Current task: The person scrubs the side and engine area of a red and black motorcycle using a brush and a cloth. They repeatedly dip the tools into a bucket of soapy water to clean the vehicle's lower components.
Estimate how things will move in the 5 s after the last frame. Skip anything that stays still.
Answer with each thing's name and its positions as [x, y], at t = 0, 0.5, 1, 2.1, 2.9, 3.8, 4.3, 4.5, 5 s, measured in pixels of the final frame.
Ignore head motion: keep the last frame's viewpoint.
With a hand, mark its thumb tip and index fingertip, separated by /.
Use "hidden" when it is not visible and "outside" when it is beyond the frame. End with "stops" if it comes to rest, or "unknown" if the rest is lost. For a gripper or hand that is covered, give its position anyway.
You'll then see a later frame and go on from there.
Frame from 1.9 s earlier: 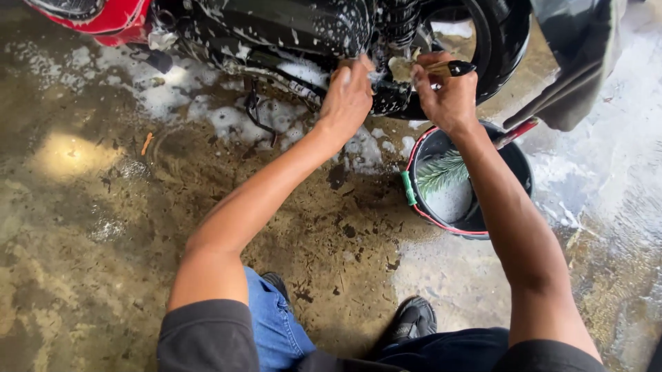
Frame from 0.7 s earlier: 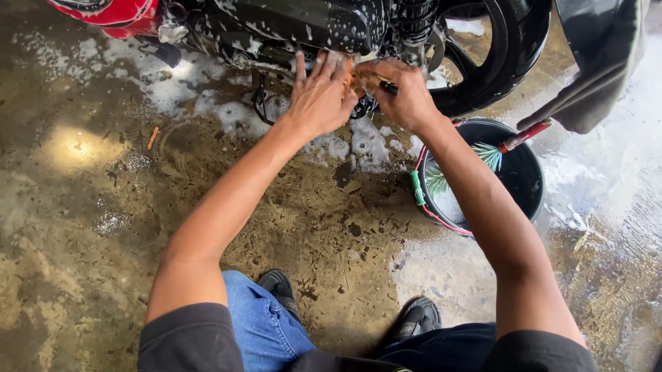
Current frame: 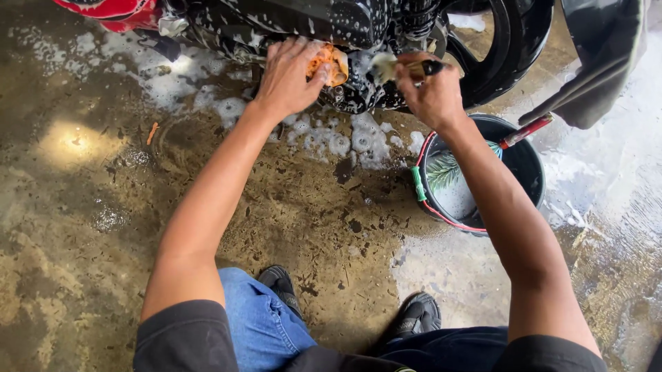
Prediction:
paintbrush with black-tipped wooden handle: [405, 68] [392, 105] [354, 120] [343, 117] [335, 116] [340, 120] [339, 125] [352, 115] [354, 121]
orange cloth: [328, 65] [328, 56] [334, 53] stops
left hand: [324, 65]/[319, 39] [323, 105]/[333, 44] [314, 110]/[294, 52] [324, 101]/[304, 51] [315, 101]/[300, 52] [314, 99]/[300, 51] [316, 100]/[299, 50] [316, 98]/[300, 50] [320, 99]/[306, 49]
right hand: [393, 70]/[393, 67] [376, 103]/[378, 93] [349, 123]/[345, 108] [344, 117]/[339, 105] [341, 117]/[333, 108] [341, 116]/[336, 102] [345, 118]/[335, 102] [351, 115]/[348, 106] [358, 124]/[348, 105]

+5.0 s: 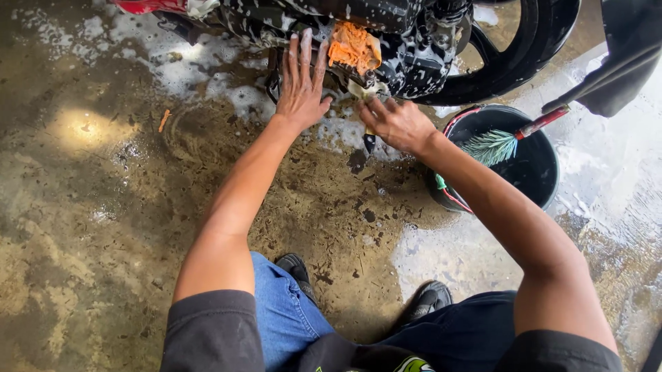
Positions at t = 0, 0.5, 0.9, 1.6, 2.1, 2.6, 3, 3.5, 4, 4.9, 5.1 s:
paintbrush with black-tipped wooden handle: [368, 116] [405, 88] [419, 65] [409, 75] [415, 83] [435, 70] [442, 48] [441, 46] [449, 59] [464, 59] [472, 53]
orange cloth: [354, 48] [366, 50] [369, 56] [366, 56] [374, 58] [372, 57] [376, 59] [372, 53] [380, 61] [376, 63] [374, 60]
left hand: [331, 94]/[321, 43] [375, 101]/[374, 49] [380, 98]/[376, 48] [383, 95]/[377, 52] [388, 93]/[384, 59] [380, 106]/[382, 60] [365, 88]/[383, 62] [360, 90]/[382, 63] [365, 89]/[388, 69] [380, 93]/[386, 66] [380, 93]/[385, 66]
right hand: [372, 119]/[363, 99] [403, 82]/[400, 84] [415, 67]/[415, 74] [411, 71]/[414, 76] [416, 85]/[419, 89] [433, 63]/[433, 64] [432, 47]/[437, 63] [432, 58]/[431, 60] [439, 61]/[437, 66] [460, 48]/[457, 43] [462, 50]/[456, 51]

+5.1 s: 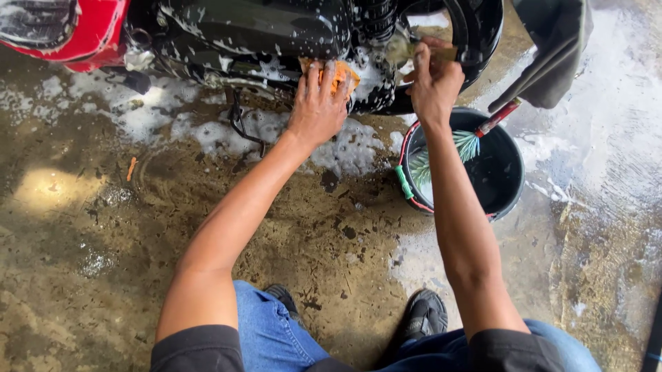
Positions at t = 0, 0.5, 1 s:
paintbrush with black-tipped wooden handle: [428, 53] [424, 51] [391, 67]
right hand: [418, 51]/[413, 53] [408, 51]/[407, 55] [377, 63]/[380, 53]

